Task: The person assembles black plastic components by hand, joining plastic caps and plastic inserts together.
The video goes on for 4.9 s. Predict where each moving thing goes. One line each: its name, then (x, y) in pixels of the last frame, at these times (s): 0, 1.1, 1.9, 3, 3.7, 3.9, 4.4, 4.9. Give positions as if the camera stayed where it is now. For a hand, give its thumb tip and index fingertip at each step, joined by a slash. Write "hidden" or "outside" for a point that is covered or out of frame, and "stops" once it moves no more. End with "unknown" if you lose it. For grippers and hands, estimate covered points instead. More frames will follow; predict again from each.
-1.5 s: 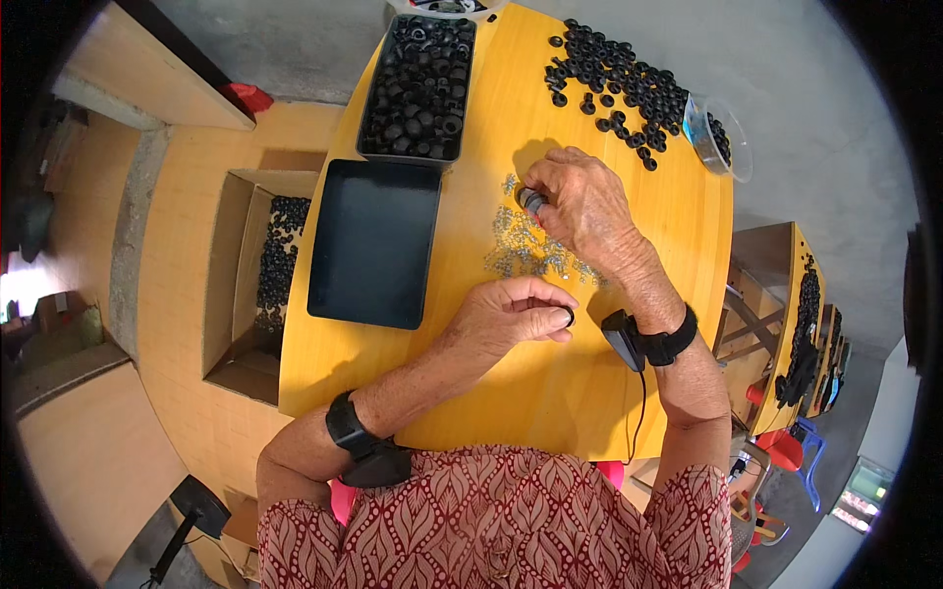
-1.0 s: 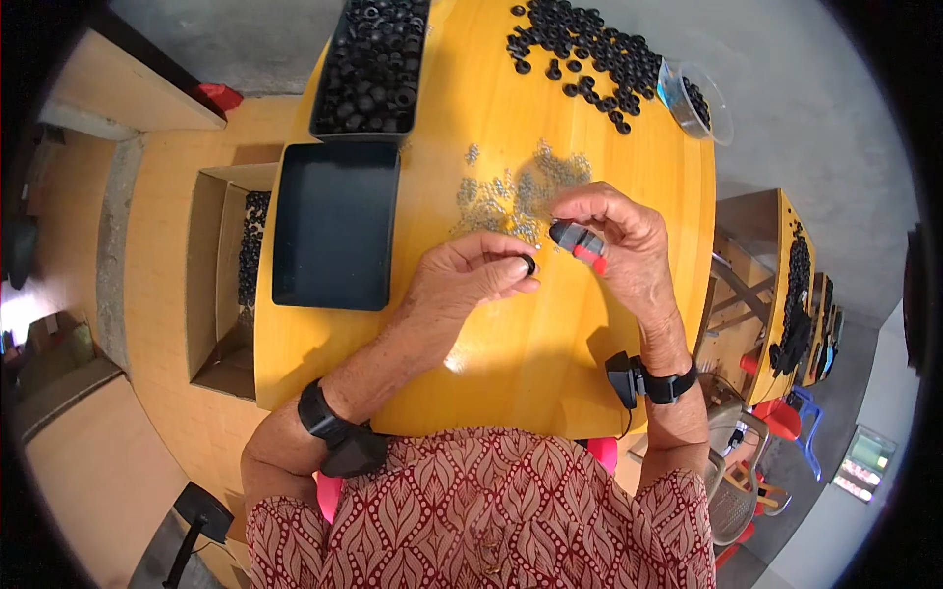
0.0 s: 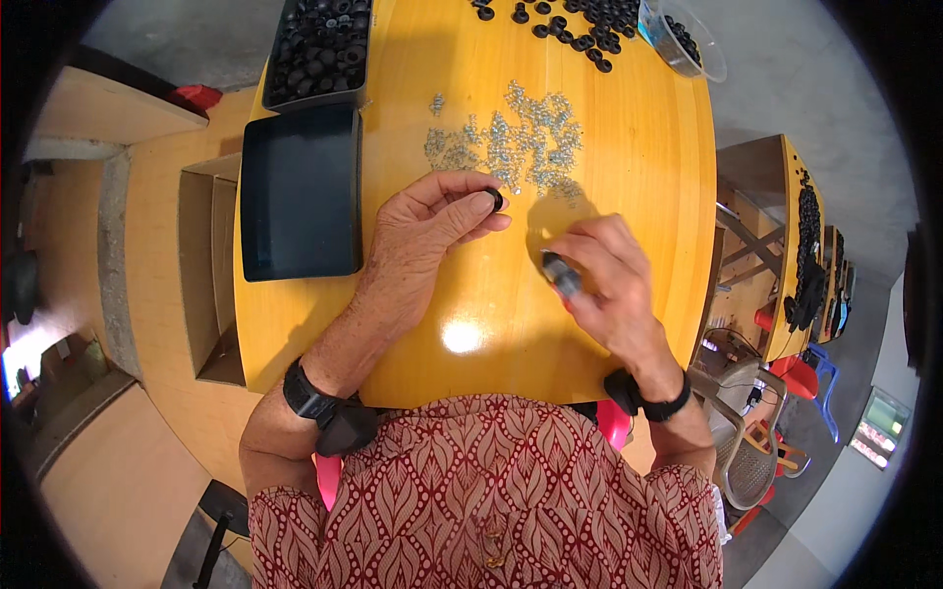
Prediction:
black round plastic cap: (494, 199) (477, 189) (491, 189) (476, 167) (530, 229) (535, 239) (528, 242) (524, 238)
small metal spring: hidden hidden (533, 259) hidden (548, 243) hidden hidden hidden
left hand: (479, 195)/(490, 180) (464, 189)/(473, 170) (475, 187)/(483, 171) (463, 163)/(472, 153) (514, 234)/(524, 207) (522, 252)/(534, 220) (520, 255)/(531, 229) (513, 245)/(522, 223)
right hand: (565, 273)/(561, 243) (581, 239)/(578, 214) (550, 289)/(544, 263) (449, 339)/(431, 305) (556, 268)/(563, 246) (554, 267)/(561, 243) (541, 263)/(554, 244) (546, 278)/(548, 243)

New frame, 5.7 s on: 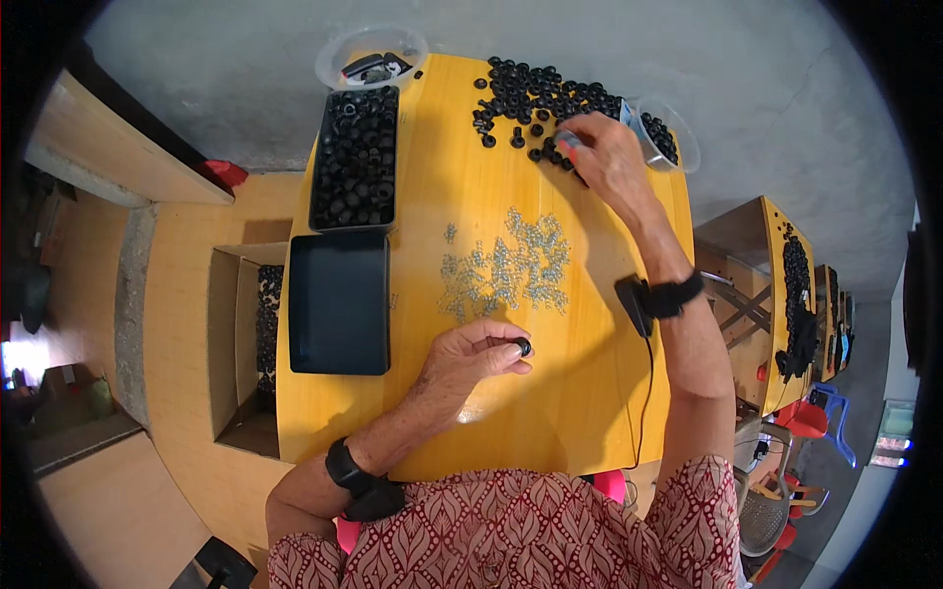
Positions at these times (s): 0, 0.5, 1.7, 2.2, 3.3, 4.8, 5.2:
black round plastic cap: (522, 346) (528, 351) (526, 336) (529, 334) (534, 334) (544, 353) (543, 352)
black plastic insert: hidden hidden (543, 336) (545, 342) (544, 350) (561, 356) (558, 356)
left hand: (515, 351)/(523, 337) (521, 354)/(529, 342) (515, 339)/(525, 322) (516, 338)/(525, 321) (527, 345)/(530, 323) (537, 362)/(544, 337) unknown
right hand: (572, 140)/(566, 125) (516, 134)/(520, 124) (553, 354)/(551, 328) (551, 360)/(557, 339) (553, 366)/(558, 345) (566, 370)/(571, 349) (567, 370)/(569, 347)

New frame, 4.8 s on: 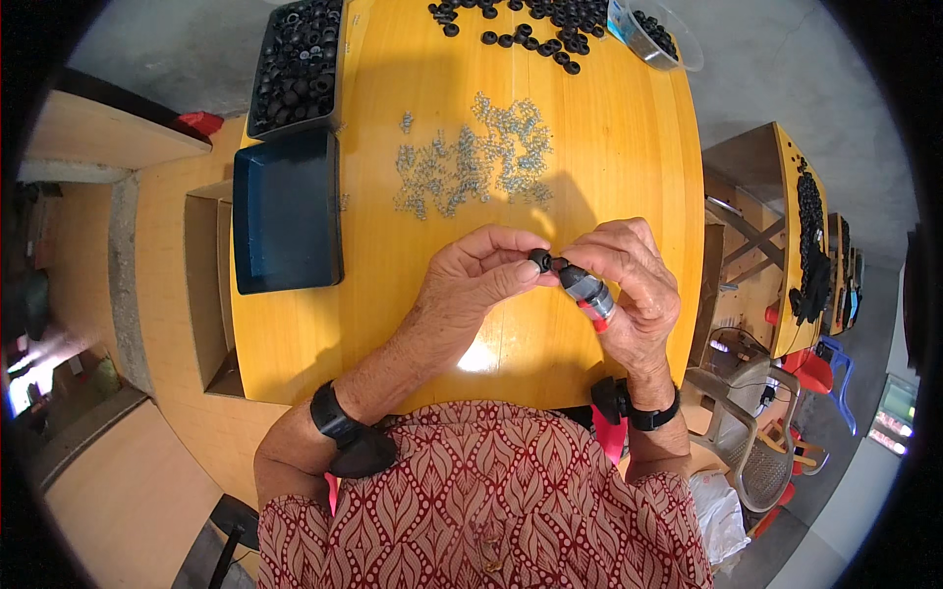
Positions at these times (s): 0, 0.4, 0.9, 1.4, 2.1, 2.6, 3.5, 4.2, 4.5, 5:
black round plastic cap: (538, 261) (537, 260) (535, 259) (532, 262) (536, 266) (538, 264) (547, 274) (548, 283) (546, 285) (541, 276)
black plastic insert: (558, 264) (555, 263) (548, 262) (541, 261) (541, 260) (541, 253) (550, 263) (551, 274) (553, 275) (547, 267)
right hand: (566, 282)/(570, 254) (567, 282)/(568, 252) (568, 285)/(565, 251) (559, 285)/(554, 251) (547, 285)/(546, 247) (541, 284)/(548, 238) (548, 294)/(553, 245) (553, 300)/(555, 255) (548, 294)/(557, 259) (540, 279)/(550, 253)

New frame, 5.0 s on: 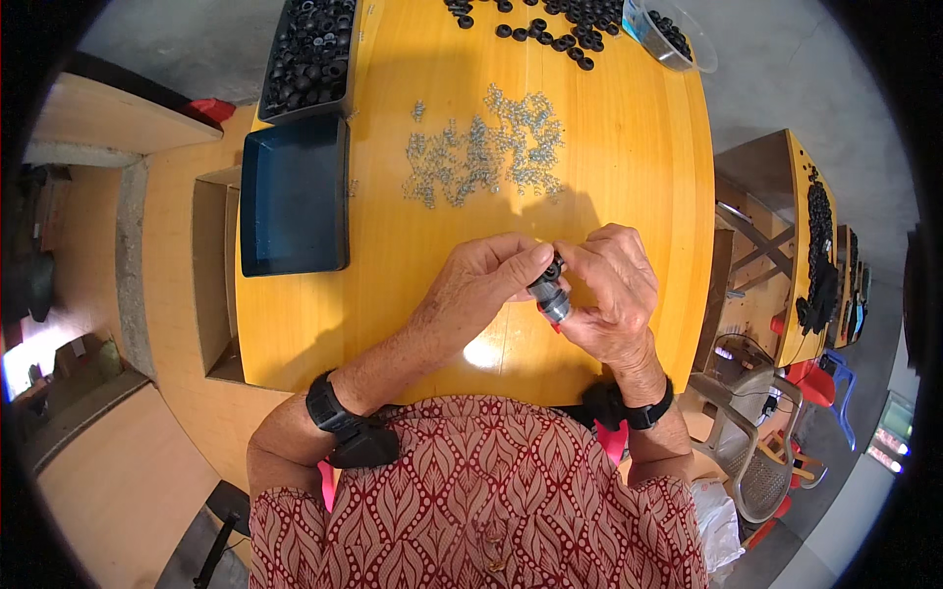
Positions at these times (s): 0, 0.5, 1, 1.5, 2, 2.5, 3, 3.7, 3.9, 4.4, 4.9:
black round plastic cap: (551, 271) (548, 257) (546, 250) (544, 252) (550, 258) (538, 259) (539, 279) (538, 280) (543, 283) (541, 276) (538, 270)
black plastic insert: (558, 262) (558, 249) (549, 242) (548, 241) (556, 251) (552, 261) (552, 281) (546, 283) (559, 284) (563, 276) (551, 270)
left hand: (538, 243)/(555, 263) (539, 214)/(558, 211) (536, 251)/(545, 236) (536, 253)/(541, 238) (541, 263)/(549, 245) (534, 269)/(541, 250) (532, 288)/(539, 270) (538, 286)/(549, 276) (537, 288)/(551, 275) unknown
right hand: (550, 274)/(561, 248) (541, 264)/(562, 230) (543, 267)/(555, 222) (548, 273)/(556, 221) (553, 277)/(562, 226) (554, 282)/(558, 251) (561, 299)/(560, 274) (556, 302)/(562, 276) (560, 305)/(563, 276) (565, 293)/(567, 268) (561, 289)/(560, 261)

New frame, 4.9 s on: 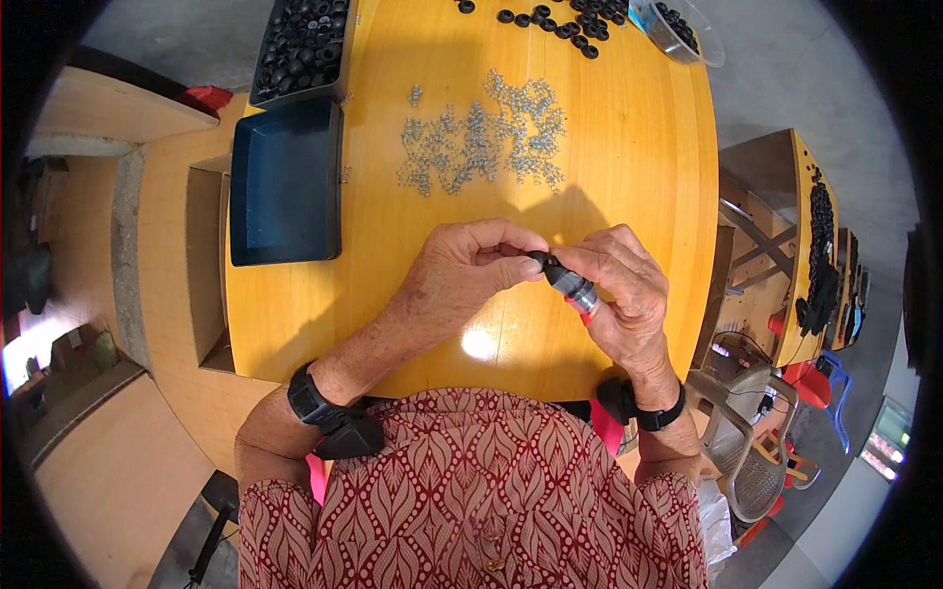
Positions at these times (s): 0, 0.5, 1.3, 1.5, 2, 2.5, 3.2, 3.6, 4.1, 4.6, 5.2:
black round plastic cap: (536, 261) (544, 258) (551, 254) (547, 259) (550, 259) (550, 263) (524, 264) (524, 258) (542, 236) stops
black plastic insert: (550, 261) (550, 254) (558, 244) (551, 252) (555, 254) (561, 255) hidden hidden hidden (553, 237) (547, 233)
left hand: (531, 270)/(541, 250) (534, 263)/(543, 250) (539, 247)/(546, 241) (538, 258)/(542, 252) (541, 258)/(542, 258) (533, 240)/(537, 229) (546, 184)/(590, 212) (530, 179)/(570, 202) (534, 230)/(543, 235) (526, 218)/(539, 226) (554, 195)/(583, 215)
right hand: (559, 280)/(559, 252) (549, 284)/(558, 242) (553, 277)/(565, 231) (549, 282)/(559, 233) (547, 281)/(560, 237) (551, 277)/(565, 238) (521, 278)/(530, 245) (525, 272)/(536, 236) (540, 252)/(555, 211) (546, 260)/(561, 223) (523, 290)/(519, 251)

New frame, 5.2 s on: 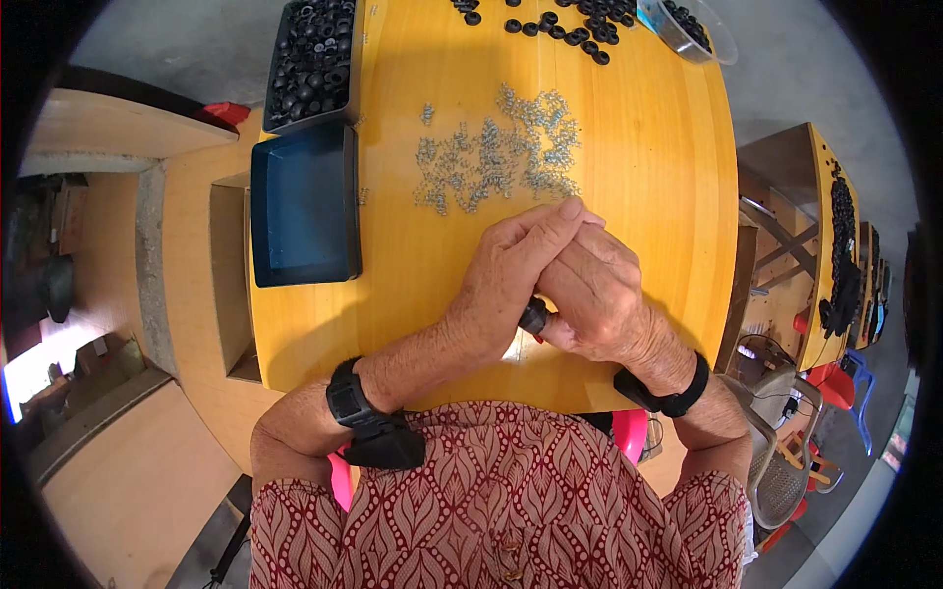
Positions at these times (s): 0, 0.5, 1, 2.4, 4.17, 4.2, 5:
left hand: (569, 211)/(600, 229) (541, 241)/(548, 241) (537, 245)/(546, 240) (551, 264)/(560, 249) (549, 261)/(547, 229) (549, 262)/(547, 229) (544, 250)/(553, 231)
right hand: (542, 305)/(536, 267) (562, 272)/(570, 231) (551, 268)/(560, 223) (572, 275)/(573, 225) (577, 282)/(573, 247) (576, 281)/(574, 246) (584, 272)/(590, 245)

